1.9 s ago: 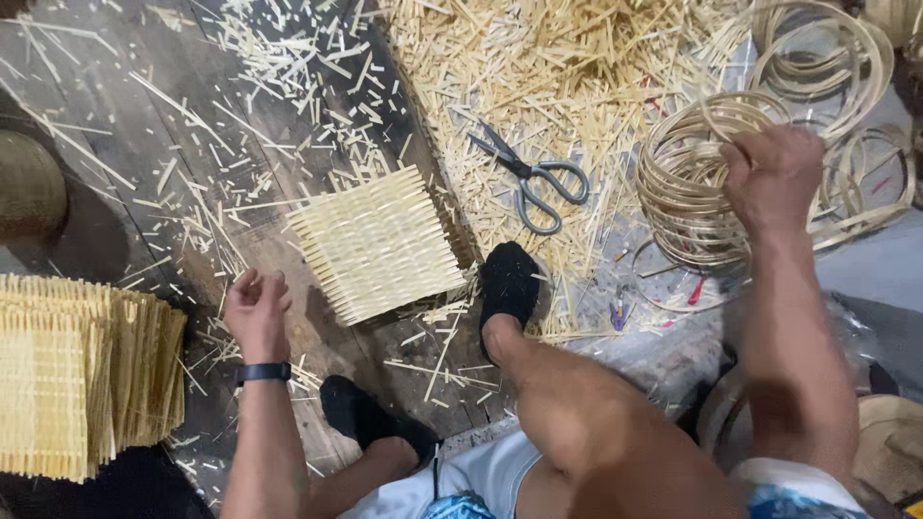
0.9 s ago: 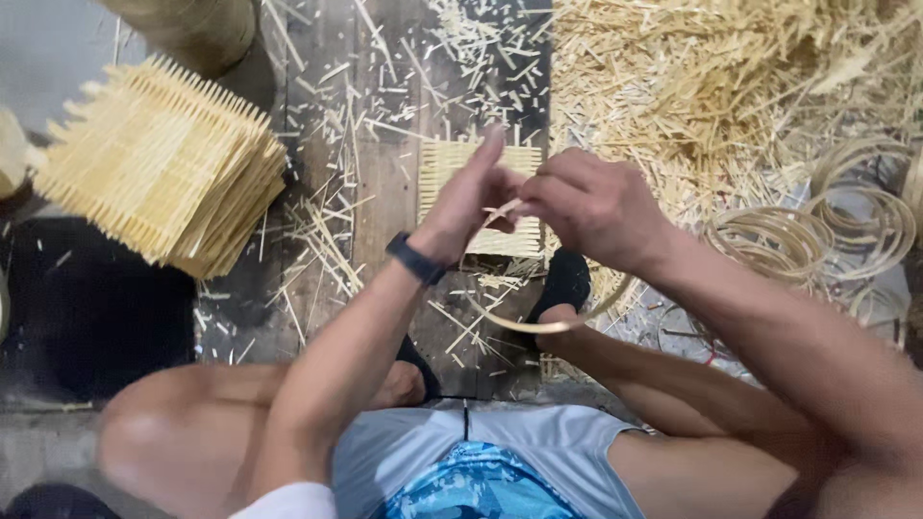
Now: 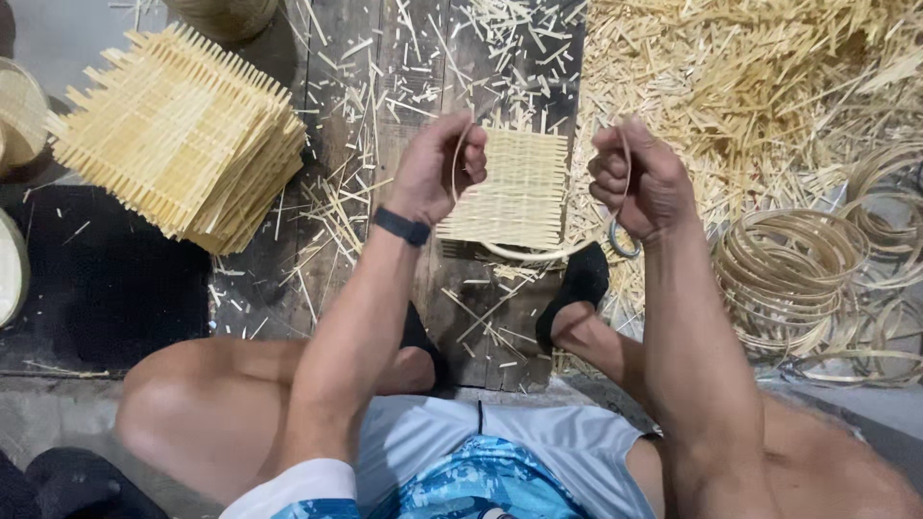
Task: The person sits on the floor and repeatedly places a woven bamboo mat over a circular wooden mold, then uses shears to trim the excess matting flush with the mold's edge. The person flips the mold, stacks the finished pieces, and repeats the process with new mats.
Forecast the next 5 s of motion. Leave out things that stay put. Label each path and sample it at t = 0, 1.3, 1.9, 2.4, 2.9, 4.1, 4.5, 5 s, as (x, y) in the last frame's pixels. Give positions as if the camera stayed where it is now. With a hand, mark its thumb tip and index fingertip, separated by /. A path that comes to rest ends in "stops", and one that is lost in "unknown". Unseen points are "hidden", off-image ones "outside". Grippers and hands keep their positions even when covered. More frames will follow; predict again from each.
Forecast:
thin bamboo hoop: (539, 187) (505, 186) (504, 190) (504, 190) (509, 187) (506, 192) (498, 202) (493, 202)
left hand: (461, 112)/(466, 135) (455, 179)/(450, 174) (453, 185)/(447, 180) (452, 184)/(449, 177) (496, 139)/(496, 131) (497, 147)/(500, 146) (494, 156)/(489, 151) (456, 184)/(452, 182)
right hand: (633, 118)/(602, 147) (555, 182)/(559, 176) (553, 185)/(558, 180) (550, 191)/(556, 187) (499, 224)/(498, 245) (516, 141)/(518, 136) (524, 126)/(516, 132) (464, 138)/(479, 145)

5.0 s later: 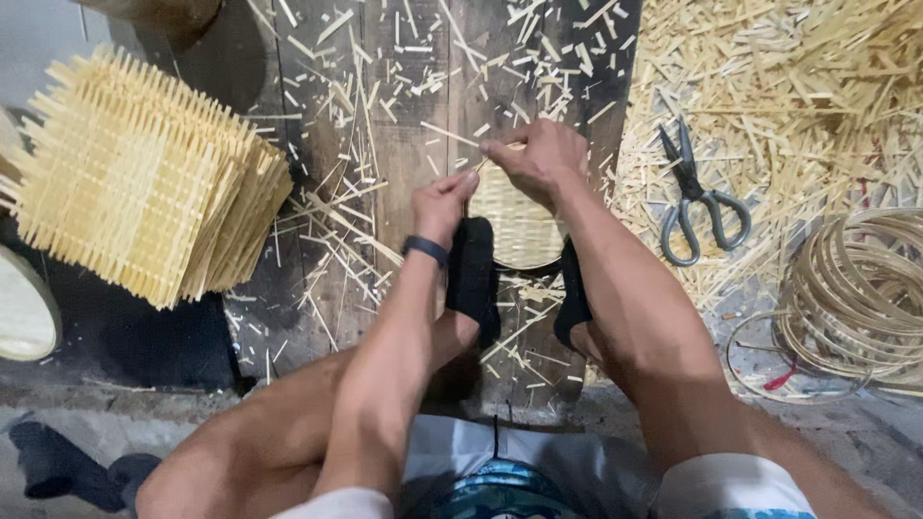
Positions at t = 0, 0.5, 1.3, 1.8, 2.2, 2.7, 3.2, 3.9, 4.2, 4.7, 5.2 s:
large metal shears: (694, 190) (694, 190) (694, 190) (694, 190) (680, 206) (650, 227) (628, 214) (648, 208) (617, 205) (618, 207) (628, 221)
round dark wooden mold: hidden hidden (541, 265) (547, 232) (548, 230) (554, 227) (557, 228) (562, 230) (557, 238) (555, 230) (552, 229)
woven bamboo mat: (519, 211) (540, 202) hidden hidden hidden hidden hidden hidden hidden hidden hidden
thin bamboo hoop: (519, 209) (540, 202) hidden hidden hidden hidden hidden hidden hidden hidden hidden
left hand: (475, 178)/(472, 172) (538, 179)/(535, 138) (447, 252)/(445, 233) (458, 216)/(449, 198) (560, 263)/(540, 193) (565, 259)/(543, 186) (570, 258)/(549, 188) (554, 270)/(564, 195) (535, 268)/(575, 205) (574, 251)/(519, 188) (572, 255)/(520, 189)
right hand: (475, 144)/(498, 142) (784, 195)/(799, 182) (512, 288)/(502, 225) (509, 258)/(507, 207) (673, 258)/(709, 234) (645, 247)/(683, 232) (636, 235)/(670, 229) (657, 223)/(686, 228) (634, 228)/(667, 222) (626, 227)/(660, 221) (631, 245)/(665, 226)

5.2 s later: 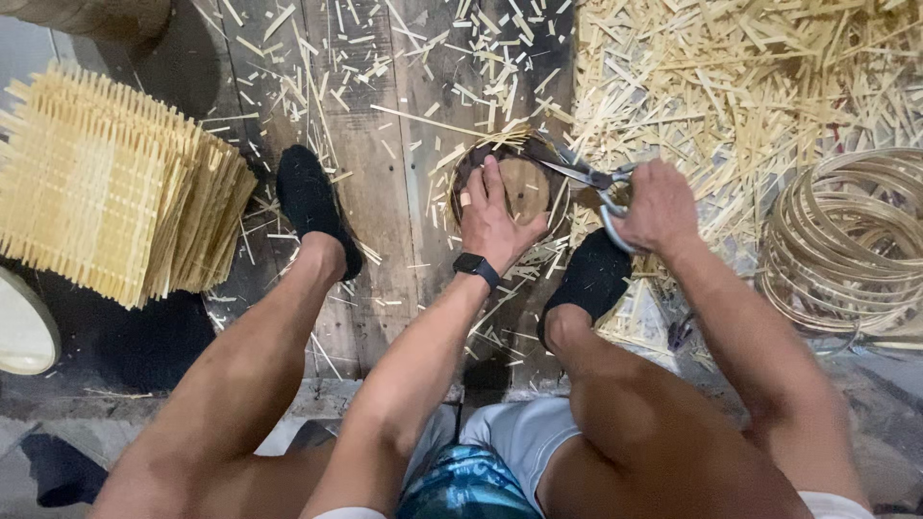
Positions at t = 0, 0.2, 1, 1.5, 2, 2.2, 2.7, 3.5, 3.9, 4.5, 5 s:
large metal shears: (601, 182) (599, 183) (650, 212) (642, 214) (614, 201) (603, 186) (589, 170) (590, 165) (596, 165) (584, 165) (598, 163)
round dark wooden mold: (509, 192) (509, 193) (526, 200) (526, 200) (515, 194) (517, 196) (514, 190) (507, 192) stops
left hand: (541, 218)/(485, 157) (541, 219)/(485, 154) (602, 173)/(607, 148) (560, 135)/(516, 81) (546, 221)/(490, 163) (536, 238)/(512, 160) (533, 234)/(510, 155) (535, 234)/(511, 154) (527, 240)/(530, 163) (522, 236)/(511, 159) (513, 235)/(515, 156)
right hand: (605, 205)/(639, 184) (608, 200)/(639, 197) (650, 259)/(590, 251) (633, 238)/(663, 222) (607, 217)/(633, 212) (604, 213)/(639, 195) (605, 191)/(636, 179) (597, 189)/(638, 171) (603, 189)/(642, 176) (605, 179)/(635, 171) (624, 174)/(642, 176)

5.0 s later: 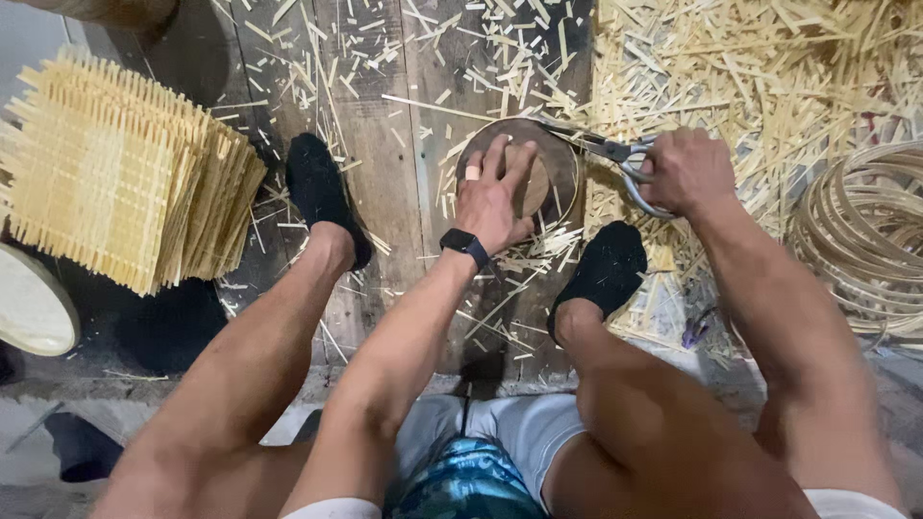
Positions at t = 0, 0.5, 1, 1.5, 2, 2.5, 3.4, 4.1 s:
large metal shears: (616, 151) (691, 111) (699, 109) stops
round dark wooden mold: (515, 176) (526, 186) (532, 199) (532, 199) (536, 185) (535, 182) (576, 203) (513, 191)
thin bamboo hoop: (518, 179) (527, 188) (532, 203) (530, 195) (537, 184) (536, 182) (480, 222) hidden
left hand: (525, 226)/(529, 144) (529, 175)/(495, 142) (534, 142)/(532, 137) (479, 177)/(471, 183) (480, 193)/(484, 198) (502, 220)/(505, 228) (431, 210)/(433, 203) (486, 166)/(483, 161)
right hand: (644, 164)/(663, 165) (666, 161)/(699, 146) (580, 187)/(587, 186) (581, 210)/(585, 207) (591, 210)/(594, 209) (578, 206)/(592, 202) (609, 212)/(600, 181) (578, 175)/(548, 180)

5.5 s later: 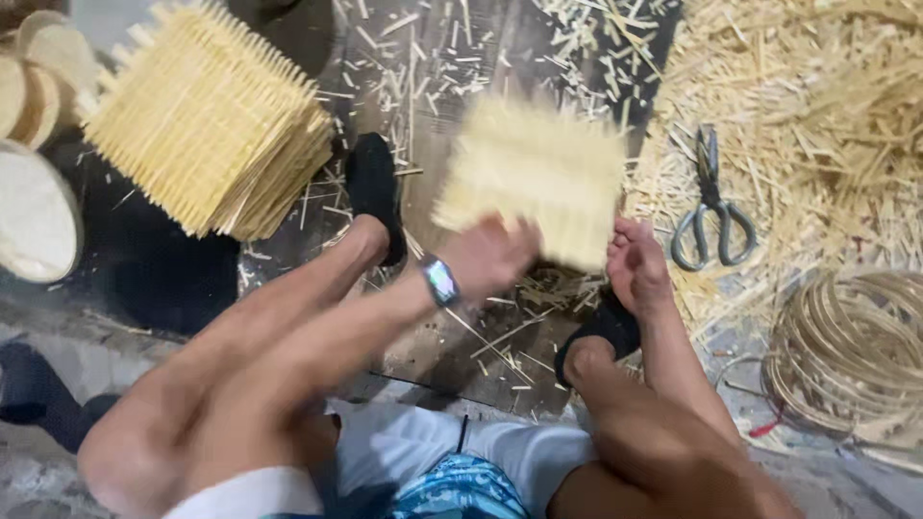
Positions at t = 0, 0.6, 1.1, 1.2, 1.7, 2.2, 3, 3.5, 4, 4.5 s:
woven bamboo mat: (531, 183) (553, 211) (567, 217) stops
thin bamboo hoop: hidden hidden hidden hidden hidden hidden outside (769, 303) (660, 390) (637, 249)
bundle of coiled bamboo hoops: (851, 353) (851, 353) (851, 353) (851, 353) outside (876, 311) (895, 345) stops
left hand: (506, 249)/(529, 227) (490, 205)/(485, 195) (450, 181)/(437, 166) (437, 174)/(426, 162) (440, 173)/(430, 161) (435, 170)/(427, 159) (475, 152)/(465, 136) (710, 204)/(735, 198) (673, 184)/(674, 271) (549, 158)/(566, 193)
right hand: (622, 230)/(605, 233) (596, 226)/(611, 227) (795, 257)/(816, 253) (874, 294)/(899, 292) (869, 305)/(871, 300) (831, 316)/(830, 314) outside outside (620, 309)/(649, 292) (803, 213)/(764, 190)

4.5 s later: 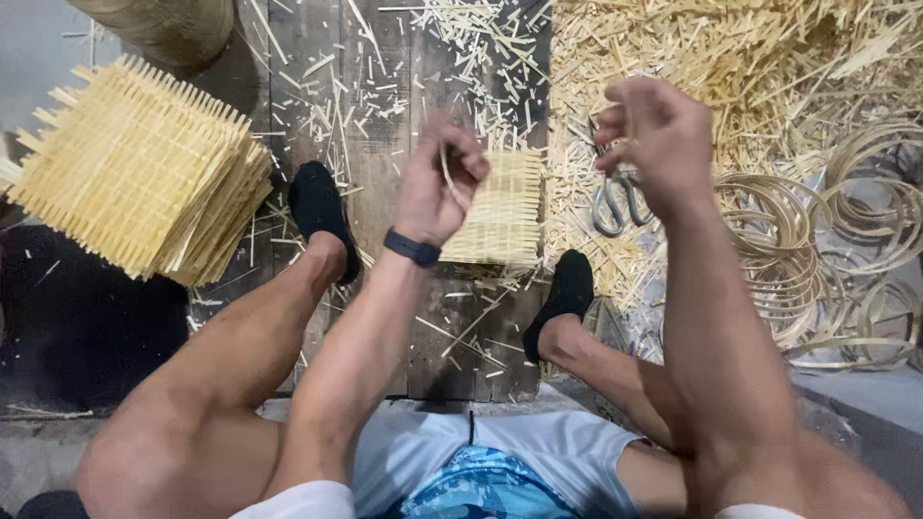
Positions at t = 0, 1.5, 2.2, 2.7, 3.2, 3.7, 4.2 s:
thin bamboo hoop: (531, 173) (483, 206) (484, 203) (487, 207) stops
left hand: (451, 123)/(470, 147) (431, 196)/(426, 191) (436, 207)/(426, 202) (436, 209)/(425, 205) (437, 196)/(432, 192) (482, 156)/(480, 155) (481, 163)/(477, 162)
right hand: (618, 106)/(596, 107) (532, 192)/(536, 187) (531, 194)/(536, 189) (534, 199)/(540, 195) (529, 204)/(536, 214) (483, 254)/(481, 265) (496, 149)/(496, 152)

